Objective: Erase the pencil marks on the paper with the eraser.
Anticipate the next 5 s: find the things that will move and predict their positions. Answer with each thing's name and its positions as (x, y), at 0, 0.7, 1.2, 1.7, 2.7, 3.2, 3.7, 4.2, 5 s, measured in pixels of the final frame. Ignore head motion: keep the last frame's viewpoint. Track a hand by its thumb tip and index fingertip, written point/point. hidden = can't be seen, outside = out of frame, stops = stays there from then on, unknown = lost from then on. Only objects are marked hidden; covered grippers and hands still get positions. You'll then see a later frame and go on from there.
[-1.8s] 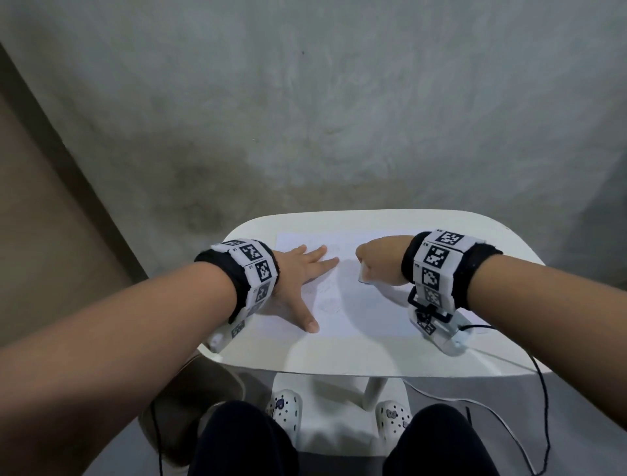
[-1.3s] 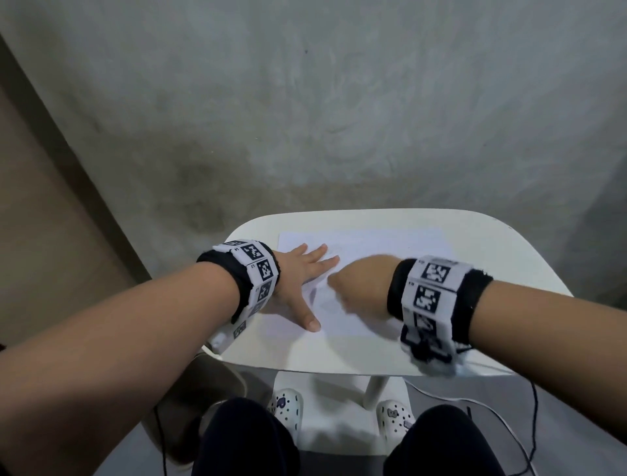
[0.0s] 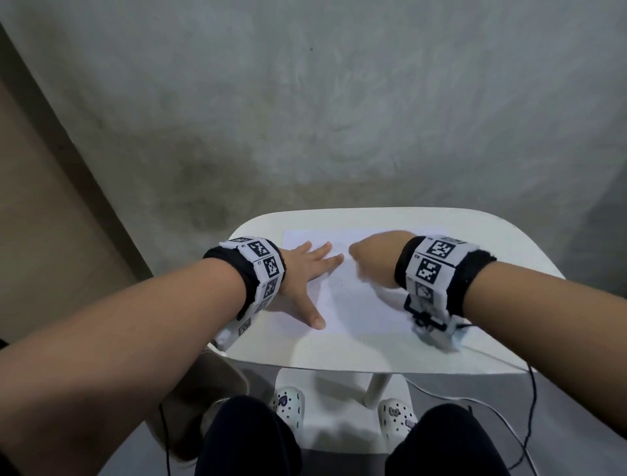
small white eraser: hidden hidden (344, 287) (337, 286) (341, 292) (346, 310) (360, 309) (390, 282) (396, 260)
left hand: (318, 328)/(339, 254) (318, 330)/(339, 256) (320, 328)/(342, 254) (322, 332)/(341, 256) (317, 332)/(341, 259) (317, 331)/(340, 255) (315, 332)/(339, 256) (316, 332)/(339, 255) (324, 324)/(322, 249)
right hand: (360, 271)/(356, 270) (351, 290)/(341, 273) (340, 285)/(337, 273) (338, 286)/(333, 267) (341, 291)/(341, 278) (350, 303)/(353, 300) (363, 300)/(364, 301) (393, 277)/(396, 281) (396, 261)/(407, 277)

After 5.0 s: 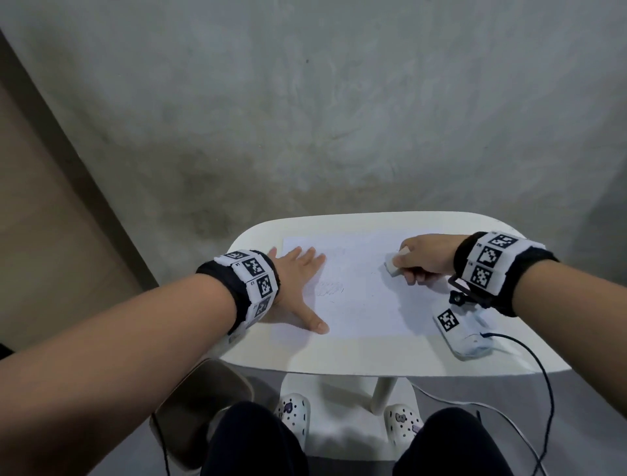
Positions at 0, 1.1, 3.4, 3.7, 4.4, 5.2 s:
small white eraser: (395, 264) (397, 261) hidden (299, 304) (322, 296) (329, 284)
left hand: (325, 329)/(322, 255) (368, 345)/(341, 277) (275, 343)/(301, 262) (276, 345)/(301, 263) (305, 323)/(318, 251) (303, 325)/(319, 252)

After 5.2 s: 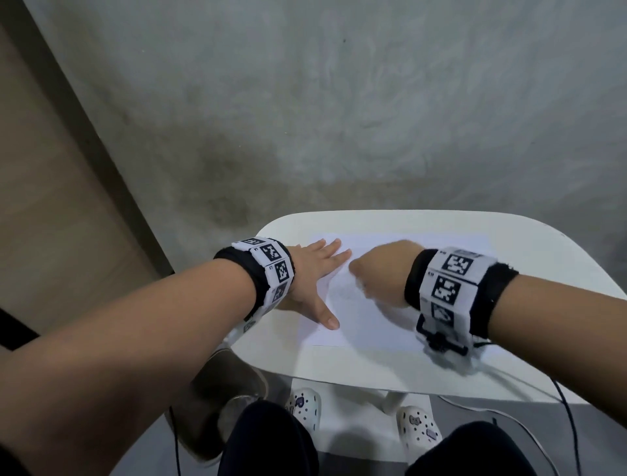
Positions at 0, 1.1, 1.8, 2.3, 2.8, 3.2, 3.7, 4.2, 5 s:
small white eraser: (361, 286) hidden hidden (342, 287) (333, 292) (360, 269) (368, 272) (362, 260) hidden
right hand: (368, 286)/(367, 281) (352, 284)/(346, 276) (358, 274)/(354, 268) (343, 289)/(338, 275) (338, 283)/(334, 267) (362, 270)/(361, 264) (369, 272)/(367, 265) (352, 254)/(357, 260) unknown

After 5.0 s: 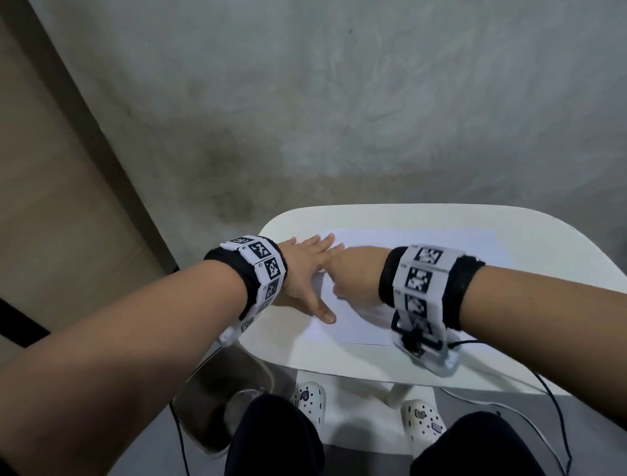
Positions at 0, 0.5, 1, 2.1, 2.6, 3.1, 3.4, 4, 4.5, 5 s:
small white eraser: hidden hidden hidden (346, 309) (354, 304) (387, 251) (398, 243) (384, 241) stops
left hand: (330, 319)/(342, 241) (330, 320)/(342, 243) (330, 320)/(342, 243) (331, 320)/(342, 243) (331, 321)/(341, 244) (331, 323)/(342, 244) (352, 300)/(348, 238) (358, 304)/(367, 233) stops

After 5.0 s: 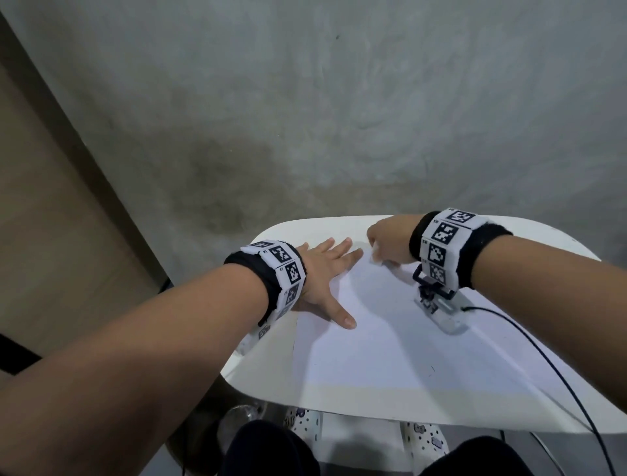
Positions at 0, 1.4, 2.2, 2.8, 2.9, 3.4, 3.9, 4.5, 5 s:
small white eraser: (376, 254) (345, 290) (340, 280) (337, 312) (336, 318) (347, 343) (352, 309) (355, 327) (370, 251)
left hand: (349, 326)/(359, 248) (326, 333)/(338, 251) (326, 336)/(343, 252) (324, 335)/(337, 252) (325, 336)/(337, 251) (326, 335)/(337, 252) (327, 335)/(336, 251) (327, 335)/(337, 251) (337, 332)/(342, 250)
right hand: (376, 259)/(384, 259) (354, 284)/(348, 277) (337, 285)/(333, 272) (341, 294)/(335, 283) (338, 315)/(338, 304) (348, 330)/(339, 323) (355, 310)/(349, 301) (359, 328)/(353, 322) (377, 254)/(380, 254)

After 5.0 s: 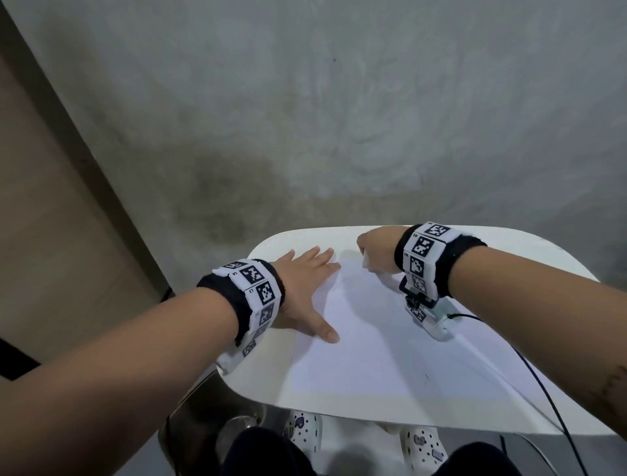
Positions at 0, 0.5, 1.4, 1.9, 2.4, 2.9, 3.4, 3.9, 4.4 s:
small white eraser: (365, 260) (390, 260) (384, 268) (380, 273) (375, 289) (409, 305) (374, 261) (370, 263) (365, 265)
left hand: (334, 338)/(339, 259) (352, 331)/(352, 254) (349, 333)/(352, 255) (350, 331)/(351, 256) (351, 331)/(352, 255) (351, 330)/(352, 255) (344, 331)/(347, 256) (347, 334)/(346, 261) (351, 334)/(346, 258)
right hand: (372, 263)/(376, 263) (394, 259)/(400, 260) (407, 267)/(408, 263) (380, 276)/(380, 273) (381, 299)/(379, 292) (416, 318)/(414, 310) (381, 261)/(385, 263) (356, 280)/(356, 276) (371, 268)/(373, 261)

